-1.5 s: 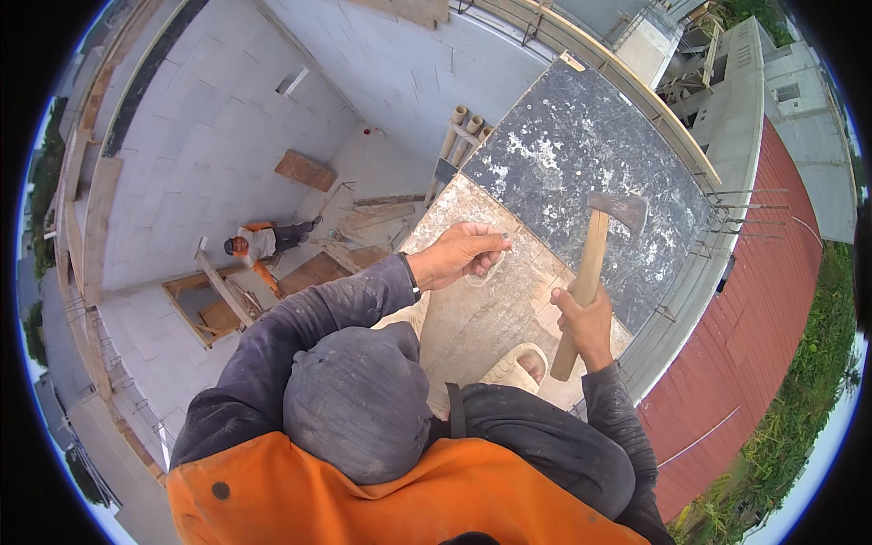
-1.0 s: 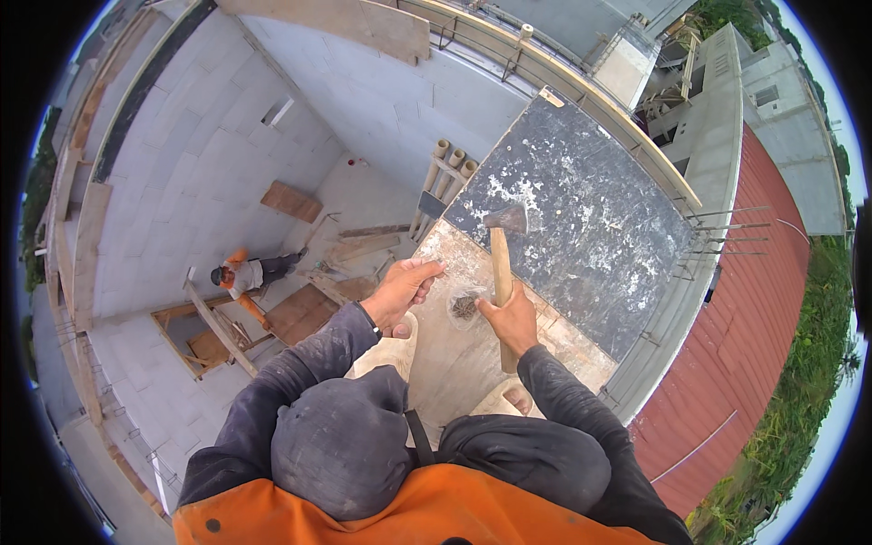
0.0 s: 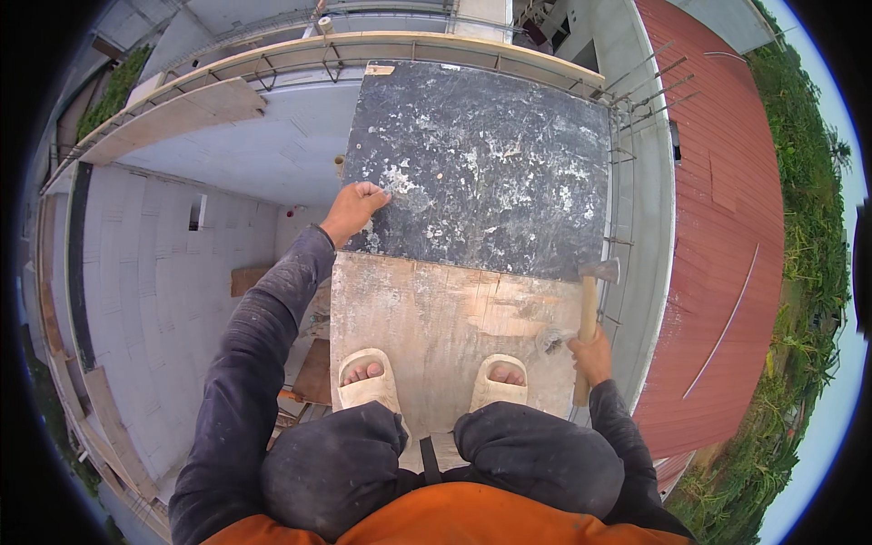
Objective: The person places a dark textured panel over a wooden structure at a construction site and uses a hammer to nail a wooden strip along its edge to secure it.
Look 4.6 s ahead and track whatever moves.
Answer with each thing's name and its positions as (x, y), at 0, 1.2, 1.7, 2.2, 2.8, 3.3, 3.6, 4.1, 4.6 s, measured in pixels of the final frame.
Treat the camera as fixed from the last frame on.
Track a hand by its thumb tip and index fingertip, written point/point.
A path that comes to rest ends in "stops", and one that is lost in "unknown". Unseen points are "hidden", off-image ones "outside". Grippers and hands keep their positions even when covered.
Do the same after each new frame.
wooden-handled hatchet: (589, 313) (616, 311) (593, 174) (622, 189) (622, 179) (623, 217) (634, 186) (620, 149) (620, 153)
small steel nail: hidden hidden (568, 171) (594, 177) (592, 137) (595, 116) (600, 118) (601, 120) hidden
left hand: (388, 194)/(385, 202) (392, 174)/(386, 181) (573, 173)/(567, 180) (600, 177)/(597, 185) (595, 137)/(593, 142) (596, 117)/(592, 117) (598, 120)/(595, 119) (600, 121)/(597, 120) (581, 125)/(573, 121)
right hand: (570, 341)/(582, 335) (594, 332)/(600, 340) (571, 182)/(565, 188) (601, 189)/(597, 196) (603, 178)/(597, 182) (606, 227)/(607, 225) (622, 193)/(625, 196) (617, 158)/(617, 167) (620, 160)/(618, 174)

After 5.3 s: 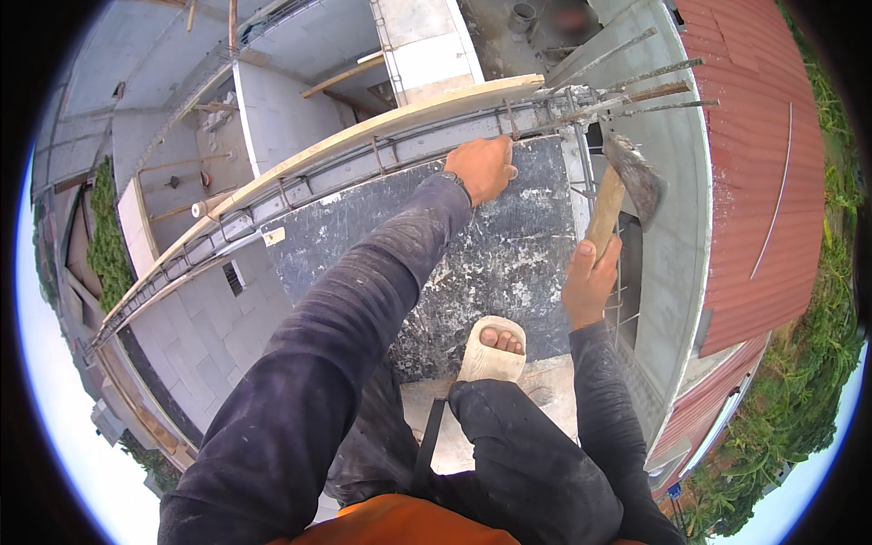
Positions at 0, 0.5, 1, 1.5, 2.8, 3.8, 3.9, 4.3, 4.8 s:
wooden-handled hatchet: (606, 211) (573, 199) (572, 198) (592, 276) (624, 288) (628, 294) (631, 307) (612, 321) (595, 294)
small steel nail: hidden hidden hidden hidden (572, 301) (550, 198) (561, 214) (567, 230) (569, 238)
left hand: (513, 171)/(501, 165) (514, 171)/(503, 163) (514, 170)/(503, 161) (570, 288)/(576, 287) (561, 299)/(567, 295) (553, 204)/(549, 198) (560, 217)/(557, 211) (564, 235)/(563, 228) (564, 241)/(565, 233)
right hand: (577, 232)/(585, 234) (568, 226)/(579, 233) (569, 223)/(576, 239) (552, 302)/(554, 298) (584, 295)/(579, 297) (599, 305)/(599, 292) (605, 318)/(607, 306) (585, 344)/(598, 333) (580, 325)/(594, 314)

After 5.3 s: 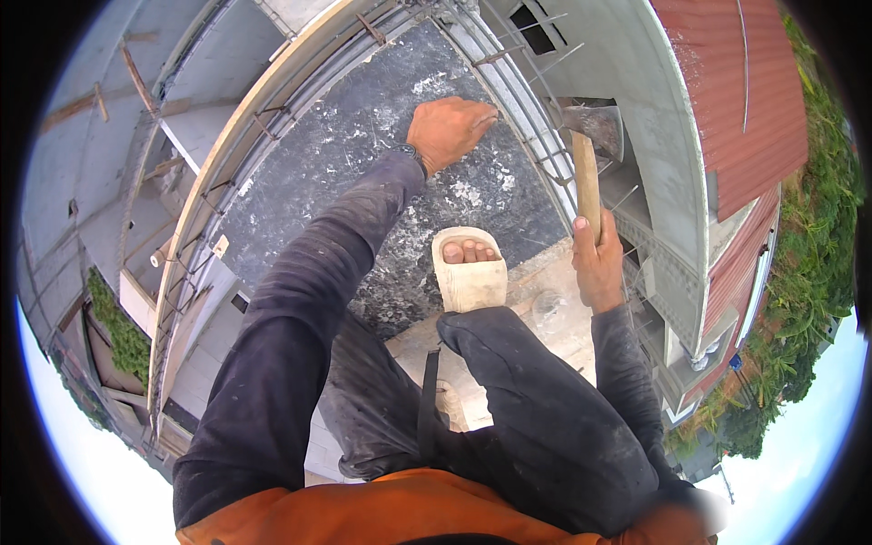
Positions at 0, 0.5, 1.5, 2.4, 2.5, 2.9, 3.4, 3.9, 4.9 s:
wooden-handled hatchet: (587, 184) (536, 178) (534, 165) (536, 173) (523, 164) (538, 150) (477, 162) (358, 111) (298, 239)
small steel nail: hidden hidden hidden hidden hidden hidden hidden (356, 202) (278, 292)
left hand: (490, 121)/(491, 114) (489, 124)/(490, 117) (455, 111)/(438, 104) (457, 110)/(441, 104) (456, 108)/(439, 102) (489, 136)/(485, 140) (446, 173)/(458, 158) (355, 213)/(364, 205) (278, 294)/(281, 285)
right hand: (576, 218)/(582, 214) (533, 216)/(547, 207) (526, 202)/(540, 201) (522, 200)/(534, 205) (520, 196)/(536, 204) (500, 193)/(508, 184) (473, 212)/(475, 203) (368, 171)/(386, 170) (329, 283)/(335, 250)

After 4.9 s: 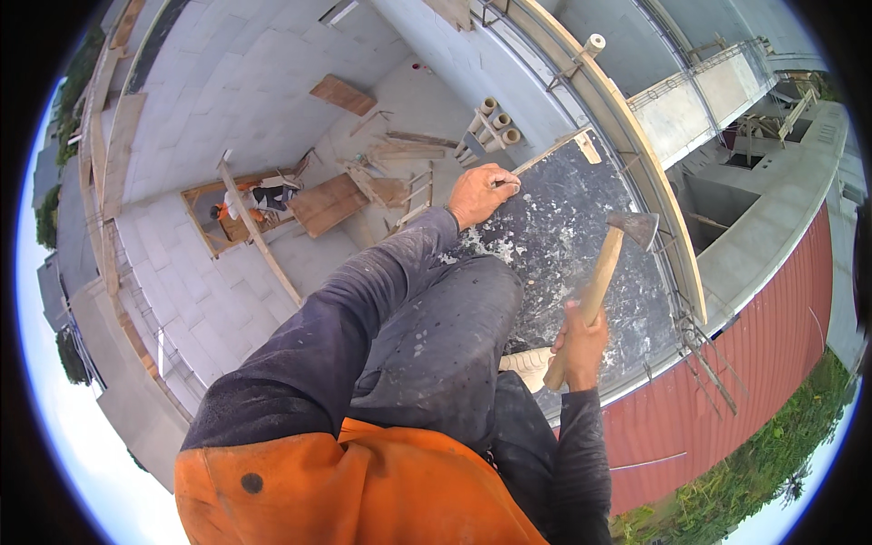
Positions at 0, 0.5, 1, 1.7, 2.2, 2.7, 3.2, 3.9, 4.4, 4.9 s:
wooden-handled hatchet: (602, 277) (560, 245) (538, 239) (549, 246) (537, 227) (532, 242) (580, 240) (620, 208) (613, 218) (594, 200)
small steel nail: hidden hidden hidden hidden hidden hidden hidden (572, 219) (578, 138) (582, 139)
left hand: (513, 188)/(514, 185) (509, 194)/(511, 189) (507, 193)/(508, 186) (488, 197)/(484, 196) (489, 196)/(485, 196) (490, 194)/(486, 195) (540, 223)/(554, 211) (563, 219)/(568, 212) (577, 144)/(577, 140) (580, 146)/(581, 142)
right hand: (570, 303)/(579, 295) (547, 282)/(556, 278) (535, 264)/(546, 274) (539, 271)/(546, 278) (532, 255)/(541, 265) (527, 263)/(541, 275) (532, 257)/(535, 255) (578, 219)/(573, 224) (578, 237)/(577, 240) (572, 223)/(576, 233)

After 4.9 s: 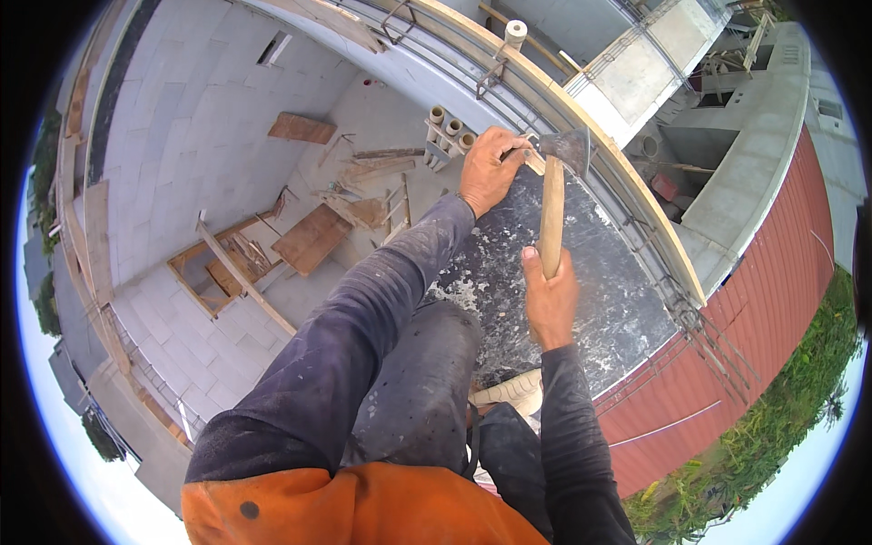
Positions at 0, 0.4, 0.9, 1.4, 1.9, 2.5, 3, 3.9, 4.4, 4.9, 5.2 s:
wooden-handled hatchet: (552, 215) (548, 215) (562, 213) (573, 214) (584, 197) (550, 203) (585, 275) (569, 317) stops
left hand: (526, 155)/(526, 149) (524, 156)/(524, 148) (499, 165)/(493, 154) (500, 164)/(494, 161) (500, 164)/(493, 161) (501, 160)/(497, 160) (500, 161)/(494, 147) (589, 223)/(587, 206) (587, 190)/(585, 173) (591, 180)/(590, 162) (588, 193)/(587, 172)
right hand: (530, 250)/(540, 254) (536, 246)/(538, 257) (548, 248)/(543, 257) (552, 256)/(545, 261) (555, 236)/(552, 249) (547, 235)/(552, 254) (586, 310)/(599, 318) (560, 349)/(571, 355) (573, 435)/(569, 431) (472, 433)/(478, 431) (472, 429)/(474, 430)

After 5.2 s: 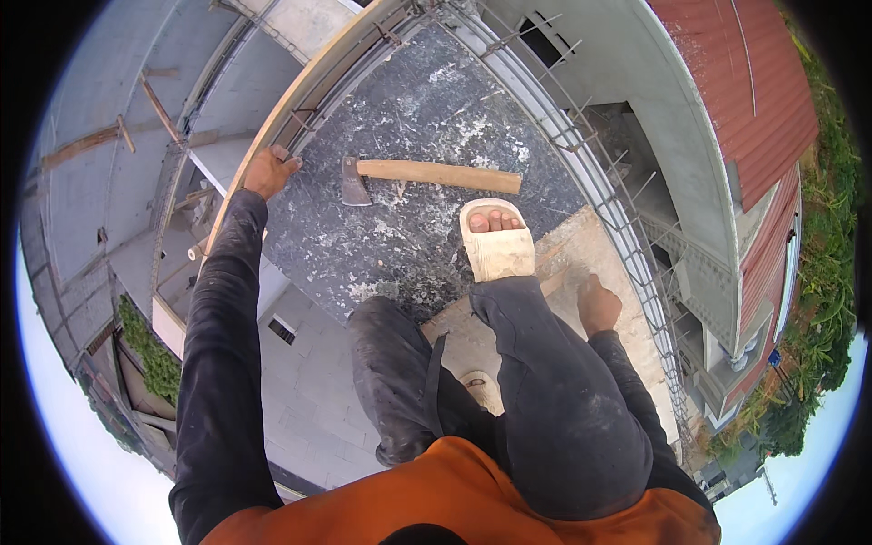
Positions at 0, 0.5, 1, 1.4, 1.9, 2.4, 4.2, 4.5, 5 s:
wooden-handled hatchet: (422, 173) (422, 173) (422, 173) (422, 173) (422, 173) (423, 166) (356, 148) (363, 144) (366, 165)
small steel nail: hidden hidden (554, 240) (489, 215) (429, 199) (302, 160) hidden hidden hidden
left hand: (297, 162)/(284, 163) (300, 161)/(286, 152) (486, 205)/(510, 199) (466, 180)/(492, 183) (434, 208)/(425, 200) (309, 160)/(310, 157) (298, 195)/(293, 208) stops
right hand: (580, 284)/(587, 280) (579, 294)/(590, 285) (565, 245)/(565, 244) (504, 212)/(508, 210) (434, 193)/(445, 197) (467, 185)/(464, 151) (365, 183)/(390, 166) (365, 196)/(386, 172) (374, 190)/(401, 175)

